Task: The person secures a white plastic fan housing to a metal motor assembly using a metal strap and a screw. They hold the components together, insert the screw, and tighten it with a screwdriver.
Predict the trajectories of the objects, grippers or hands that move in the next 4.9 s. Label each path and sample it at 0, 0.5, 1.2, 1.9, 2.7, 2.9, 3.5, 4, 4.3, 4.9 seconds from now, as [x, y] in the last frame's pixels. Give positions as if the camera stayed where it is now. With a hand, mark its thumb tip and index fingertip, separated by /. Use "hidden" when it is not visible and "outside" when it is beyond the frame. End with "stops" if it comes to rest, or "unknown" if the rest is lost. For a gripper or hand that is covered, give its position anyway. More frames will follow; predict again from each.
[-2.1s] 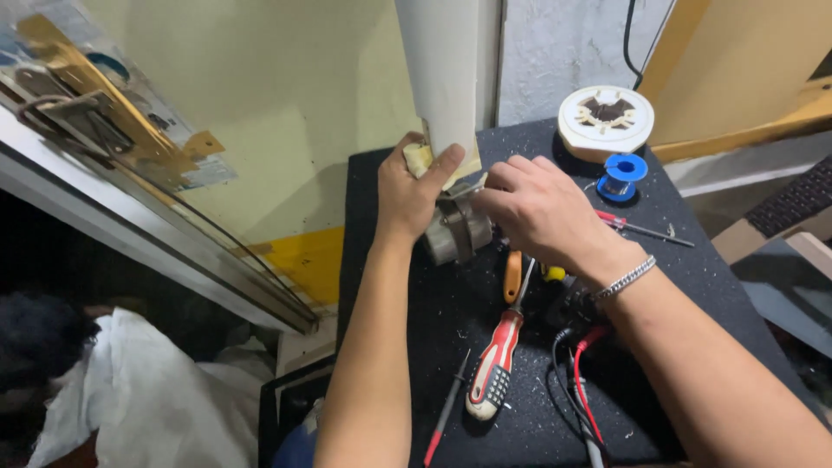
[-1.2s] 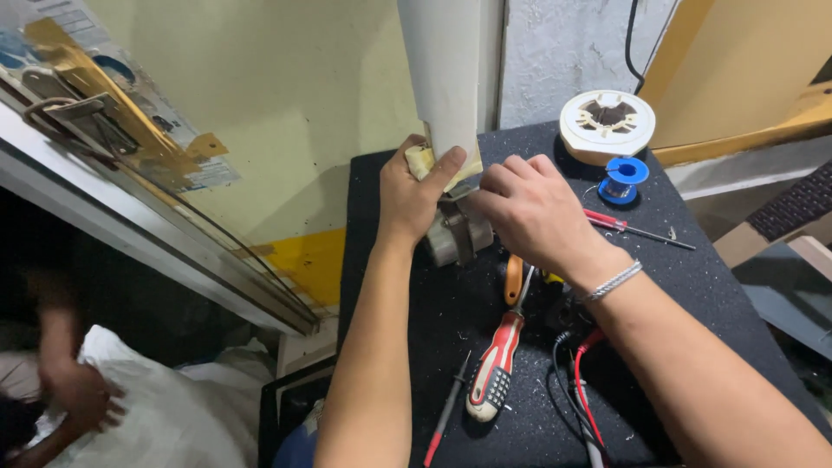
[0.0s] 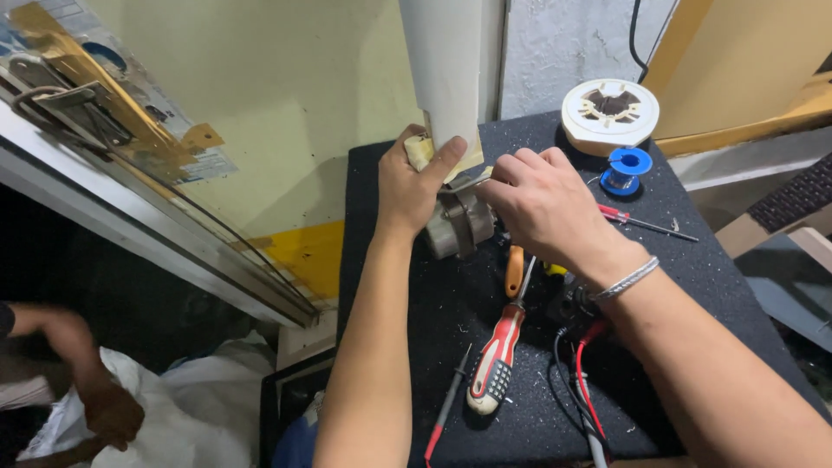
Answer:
white fan stand with metal motor: [443, 72] [443, 69] [432, 41] [333, 18] [320, 23] [320, 22] [324, 19] [319, 24] [316, 31] [331, 17]
orange-handled paintbrush: [515, 265] [515, 265] [515, 265] [535, 249] [557, 174] [597, 172] [588, 223] [534, 243] [560, 214] [572, 228]
small flat grey metal blade: hidden hidden [544, 199] hidden hidden [612, 219] stops
left hand: [470, 144]/[443, 159] [468, 142]/[444, 156] [463, 148]/[433, 132] [410, 130]/[384, 134] [407, 130]/[377, 136] [408, 129]/[379, 137] [409, 128]/[380, 135] [408, 130]/[379, 138] [407, 132]/[381, 140] [417, 137]/[388, 141]
right hand: [489, 188]/[502, 204] [487, 186]/[499, 200] [550, 191]/[547, 179] [512, 216]/[515, 206] [536, 194]/[505, 164] [498, 188]/[502, 167] [498, 228]/[507, 231] [485, 249]/[502, 248] [499, 224]/[503, 224] [475, 227]/[479, 226]

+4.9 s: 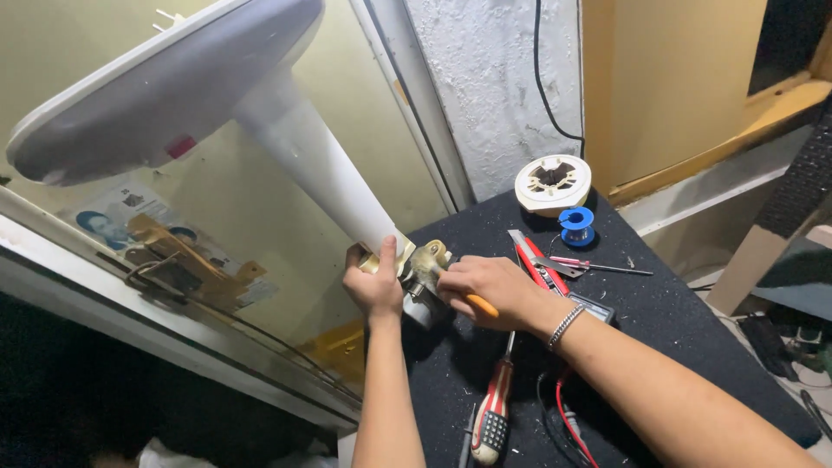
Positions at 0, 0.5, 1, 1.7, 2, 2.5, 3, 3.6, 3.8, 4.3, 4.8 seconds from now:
white fan stand with metal motor: [318, 172] [320, 168] [333, 168] [326, 167] [318, 162] [297, 175] [304, 174] [308, 174] [314, 172] [330, 170] [354, 165]
orange-handled paintbrush: [462, 292] [474, 273] [464, 300] [500, 256] [473, 298] [482, 294] [456, 312] [457, 314] [501, 256] [473, 337] [473, 337]
left hand: [395, 235]/[376, 242] [395, 235]/[378, 242] [401, 236]/[383, 241] [396, 233]/[384, 238] [391, 231]/[379, 237] [371, 225]/[363, 235] [380, 228]/[369, 237] [383, 231]/[370, 240] [386, 230]/[375, 243] [393, 231]/[382, 242] [406, 232]/[393, 238]
right hand: [449, 297]/[452, 295] [460, 272]/[472, 279] [458, 307]/[467, 306] [482, 247]/[488, 258] [474, 310]/[483, 301] [460, 298]/[468, 299] [450, 331]/[461, 327] [446, 320]/[464, 319] [478, 249]/[497, 265] [550, 225]/[548, 227] [542, 254]/[547, 251]

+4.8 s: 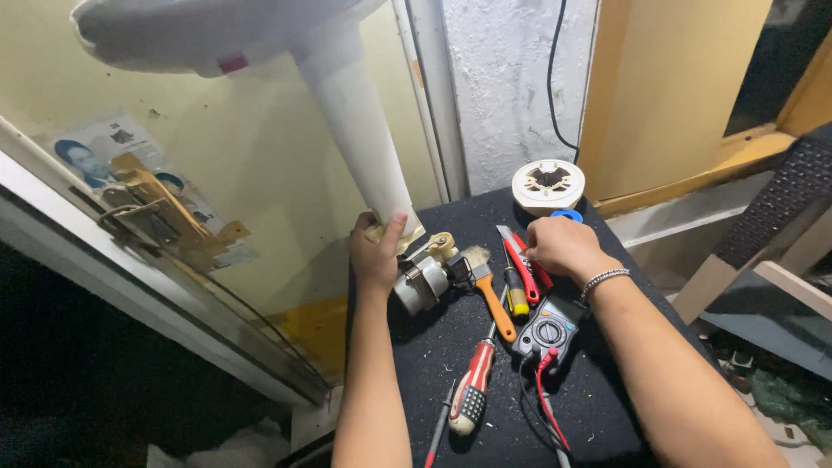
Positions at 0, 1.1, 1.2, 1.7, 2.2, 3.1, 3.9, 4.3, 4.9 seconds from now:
white fan stand with metal motor: [364, 143] [385, 142] [384, 141] [389, 142] [389, 146] [371, 145] stops
right hand: [531, 254]/[534, 252] [495, 229]/[485, 225] [486, 227]/[475, 225] [442, 270]/[436, 262] [443, 275]/[440, 267] [442, 279]/[438, 274] [448, 272]/[447, 267] [448, 273]/[447, 266] [443, 279]/[439, 272]

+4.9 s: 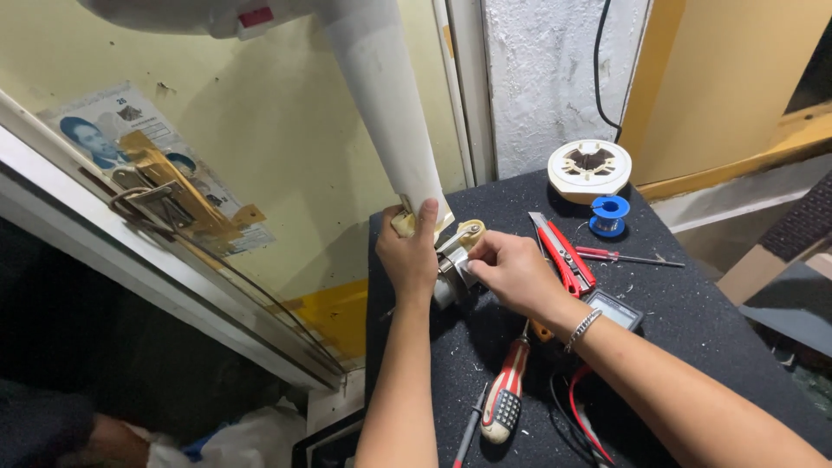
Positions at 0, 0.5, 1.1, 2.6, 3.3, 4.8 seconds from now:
white fan stand with metal motor: [395, 122] [394, 122] [392, 123] [412, 132] [416, 133] [419, 143]
right hand: [472, 270]/[468, 262] [477, 264]/[474, 257] [472, 270]/[468, 264] [470, 250]/[480, 258] stops

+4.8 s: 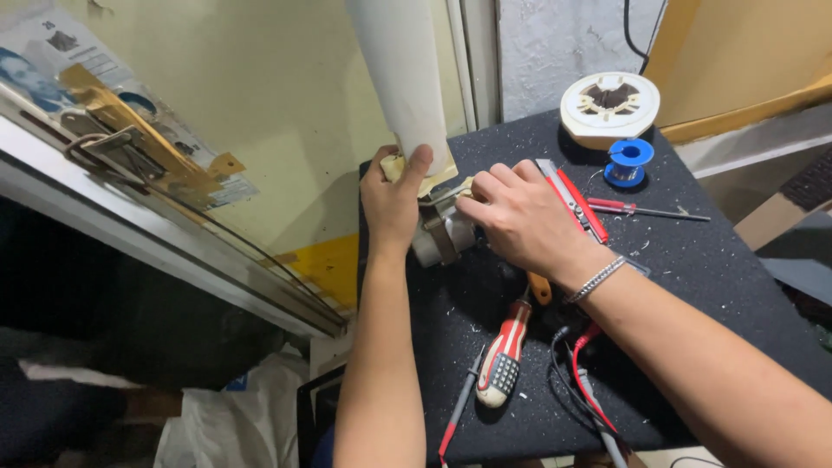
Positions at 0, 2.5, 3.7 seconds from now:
white fan stand with metal motor: [406, 72] [414, 111] [391, 84]
left hand: [430, 146]/[417, 161] [444, 239]/[385, 194] [407, 237]/[386, 221]

